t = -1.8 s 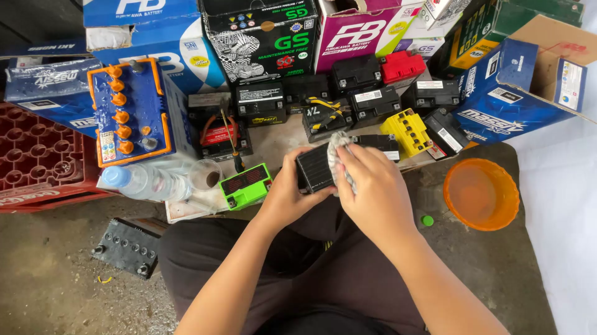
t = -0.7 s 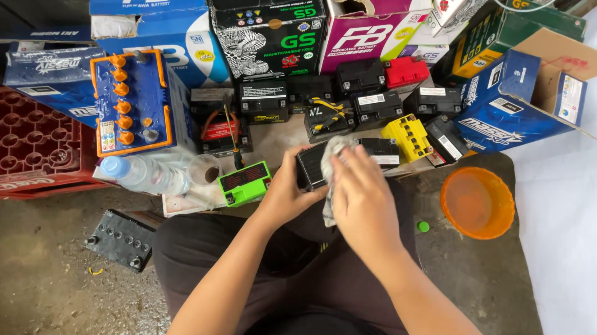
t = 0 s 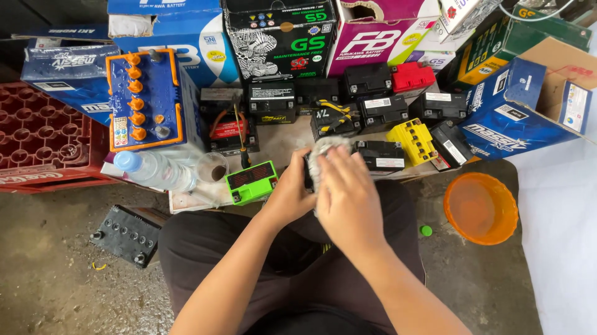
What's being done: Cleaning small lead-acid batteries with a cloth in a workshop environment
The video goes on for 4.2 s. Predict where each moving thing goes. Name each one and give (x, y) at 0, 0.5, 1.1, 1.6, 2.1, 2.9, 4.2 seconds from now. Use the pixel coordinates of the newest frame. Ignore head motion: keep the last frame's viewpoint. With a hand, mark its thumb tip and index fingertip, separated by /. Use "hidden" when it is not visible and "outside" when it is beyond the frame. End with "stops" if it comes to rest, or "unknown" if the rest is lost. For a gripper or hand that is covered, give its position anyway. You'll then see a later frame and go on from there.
grey checked cloth: (326, 158) (310, 157) (326, 159) (323, 164) (369, 213) (329, 187) (328, 235)
black battery with red and white label: (323, 169) (321, 170) (322, 168) (320, 170) (324, 157) (296, 168) (302, 186)
left hand: (325, 194)/(314, 153) (326, 193)/(315, 152) (321, 191)/(315, 150) (323, 190)/(315, 150) (331, 175)/(307, 132) (292, 165)/(284, 160) (252, 181)/(289, 151)
right hand: (321, 173)/(319, 156) (310, 173)/(305, 158) (327, 162)/(324, 148) (326, 162)/(322, 150) (399, 208)/(394, 195) (328, 185)/(322, 175) (302, 247)/(325, 220)

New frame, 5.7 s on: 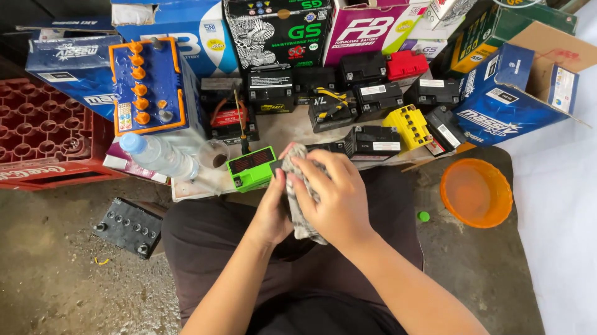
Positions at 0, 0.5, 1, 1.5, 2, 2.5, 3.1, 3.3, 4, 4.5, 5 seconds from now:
grey checked cloth: (302, 191) (311, 185) (309, 202) (310, 205) (300, 193) (270, 181) (289, 205) (302, 186) (331, 201) (299, 130) (245, 150)
black battery with red and white label: (297, 189) (293, 191) (285, 181) (280, 181) (281, 186) (284, 189) (279, 179) (278, 182) (227, 168) (201, 182) (212, 174)
left hand: (276, 167)/(286, 145) (265, 172)/(283, 147) (246, 168)/(270, 143) (245, 167)/(271, 143) (246, 171)/(273, 147) (259, 176)/(277, 154) (239, 169)/(265, 144) (242, 168)/(268, 145) (182, 163)/(229, 138) (151, 180)/(203, 150) (160, 170)/(211, 140)
right hand: (291, 175)/(293, 160) (302, 174)/(303, 158) (303, 198)/(301, 181) (305, 211)/(302, 190) (300, 181)/(298, 168) (264, 189)/(261, 171) (284, 212)/(277, 191) (298, 183)/(292, 167) (342, 173)/(336, 166) (317, 103)/(327, 104) (256, 139)/(243, 141)

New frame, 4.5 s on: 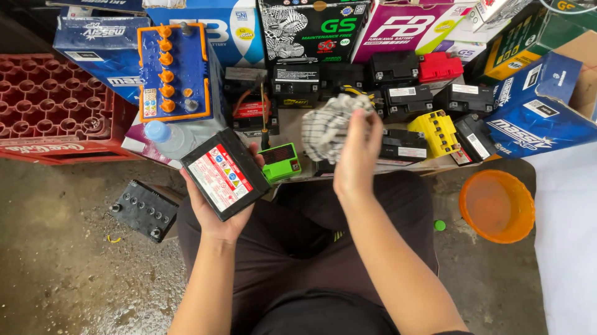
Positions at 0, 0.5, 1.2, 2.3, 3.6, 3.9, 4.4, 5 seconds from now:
grey checked cloth: (331, 128) (272, 145) (265, 140) (268, 167) (275, 155) (276, 153) (278, 156) (265, 171)
black battery with red and white label: (225, 174) (235, 166) (295, 182) (306, 112) (303, 117) stops
black battery with white text label: (296, 85) (296, 85) (296, 85) (296, 85) (298, 81) (297, 81) (308, 65) (348, 149)
left hand: (177, 169)/(231, 142) (187, 160)/(240, 132) (253, 162)/(281, 124) (267, 182)/(260, 160) (276, 164)/(268, 141) (277, 167)/(268, 142) (279, 167)/(271, 142) (264, 177)/(256, 161)
right hand: (356, 103)/(363, 103) (286, 135)/(271, 135) (291, 200)/(308, 144) (309, 135)/(302, 95) (298, 104)/(288, 62) (298, 100)/(288, 66) (304, 96)/(301, 39) (339, 179)/(337, 125)

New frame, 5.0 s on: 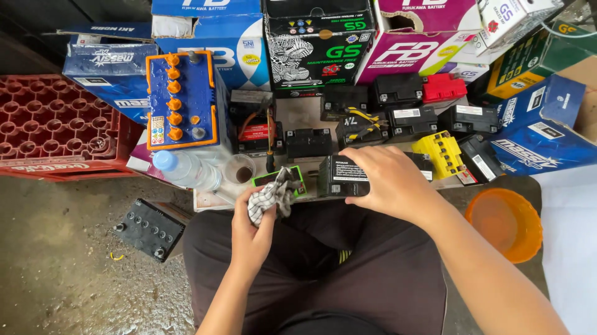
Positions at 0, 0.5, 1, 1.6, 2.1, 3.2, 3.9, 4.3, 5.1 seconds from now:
grey checked cloth: (271, 197) (315, 211) (351, 190) (341, 211) (347, 208) (337, 184) (337, 160) (332, 156) (364, 159)
black battery with white text label: (354, 176) (362, 172) (358, 174) (359, 172) (360, 171) (366, 171) (353, 174) stops
left hand: (271, 204)/(263, 187) (301, 222)/(305, 190) (352, 200)/(354, 184) (344, 223)/(351, 196) (351, 212)/(355, 197) (331, 177)/(328, 154) (358, 201)/(340, 135) (356, 202)/(346, 148) (344, 166)/(350, 145)
right hand: (346, 205)/(343, 151) (352, 205)/(348, 140) (377, 195)/(357, 142) (369, 196)/(356, 145) (375, 194)/(356, 146) (348, 225)/(381, 148) (336, 177)/(341, 138) (333, 172)/(338, 138) (362, 171)/(370, 141)

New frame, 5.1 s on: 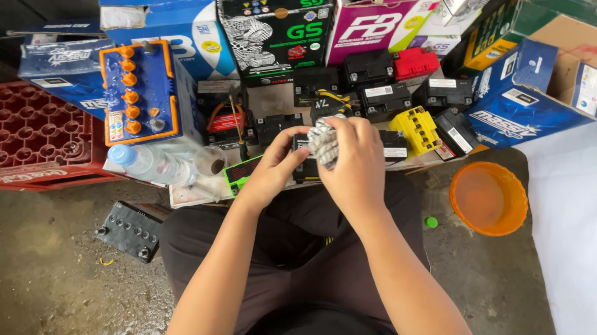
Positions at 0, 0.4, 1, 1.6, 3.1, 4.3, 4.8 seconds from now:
grey checked cloth: (324, 141) (323, 139) (365, 138) (353, 139) (310, 152) (349, 137) (354, 141)
left hand: (306, 150)/(312, 128) (305, 151)/(311, 131) (305, 150)/(311, 132) (306, 151)/(309, 127) (300, 144)/(288, 113) (334, 114)/(329, 93) (334, 116)/(323, 115)
right hand: (325, 154)/(327, 122) (326, 155)/(327, 123) (361, 140)/(370, 116) (352, 149)/(358, 120) (315, 170)/(306, 141) (349, 143)/(349, 119) (348, 149)/(349, 128)

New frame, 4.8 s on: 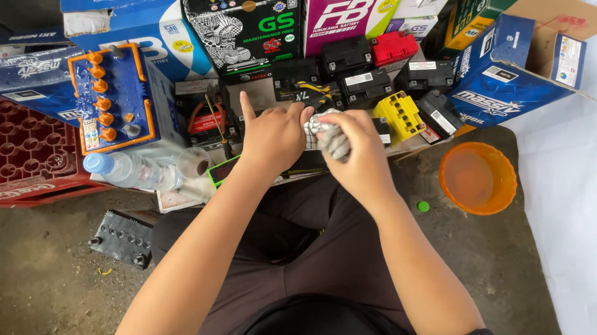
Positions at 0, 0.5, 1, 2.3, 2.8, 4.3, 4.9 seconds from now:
grey checked cloth: (326, 135) (323, 135) (302, 137) (279, 136) (346, 141) (362, 182) (335, 144)
black battery with white text label: (308, 156) (308, 155) (295, 151) (291, 154) (299, 152) (306, 147) (310, 151)
left hand: (307, 111)/(299, 111) (306, 112)/(298, 116) (272, 145)/(275, 122) (270, 144)/(270, 124) (271, 145)/(271, 123) (316, 178)/(315, 118) (324, 177)/(303, 122)
right hand: (322, 143)/(320, 121) (321, 145)/(318, 122) (313, 150)/(304, 125) (293, 151)/(272, 130) (334, 139)/(330, 122) (357, 175)/(360, 168) (317, 149)/(333, 126)

